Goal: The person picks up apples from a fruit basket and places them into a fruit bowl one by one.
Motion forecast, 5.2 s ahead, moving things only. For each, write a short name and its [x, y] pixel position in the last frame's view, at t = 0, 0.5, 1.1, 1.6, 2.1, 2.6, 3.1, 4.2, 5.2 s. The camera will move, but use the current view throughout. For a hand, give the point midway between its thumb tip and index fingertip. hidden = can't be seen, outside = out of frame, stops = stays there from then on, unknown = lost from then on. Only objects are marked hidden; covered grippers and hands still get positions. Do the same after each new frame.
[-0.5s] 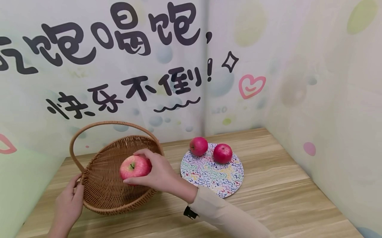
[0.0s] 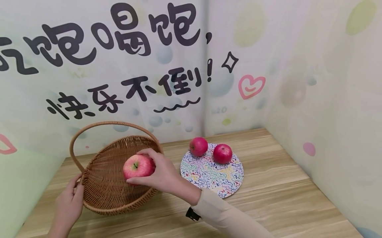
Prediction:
red apple: [138, 169] [141, 169] [145, 168] [149, 168] [152, 169] [156, 168] [161, 167] [176, 161] [186, 157]
right hand: [132, 167] [136, 167] [139, 166] [143, 166] [146, 166] [151, 166] [157, 163] [172, 157] [183, 154]

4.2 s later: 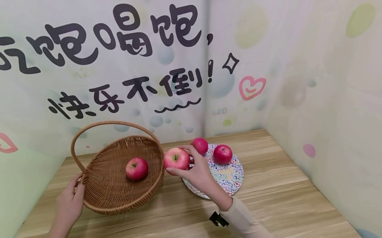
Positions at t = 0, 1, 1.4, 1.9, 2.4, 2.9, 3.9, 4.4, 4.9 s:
red apple: [177, 161] [187, 157] [190, 158] [194, 158] [197, 159] [199, 159] [201, 162] stops
right hand: [172, 157] [183, 154] [186, 154] [191, 154] [194, 155] [196, 155] [198, 158] stops

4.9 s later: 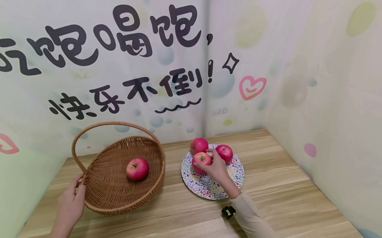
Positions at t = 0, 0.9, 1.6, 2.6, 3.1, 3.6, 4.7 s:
right hand: [200, 157] [201, 152] [200, 151] [190, 154] [186, 156] [179, 158] [163, 161]

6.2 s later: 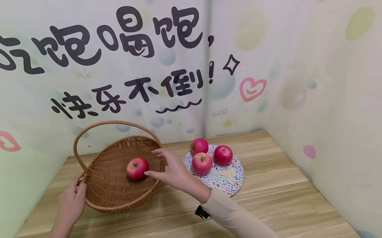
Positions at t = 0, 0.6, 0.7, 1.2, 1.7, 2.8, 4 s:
right hand: [148, 162] [143, 162] [142, 162] [139, 160] [137, 160] [133, 159] [131, 161]

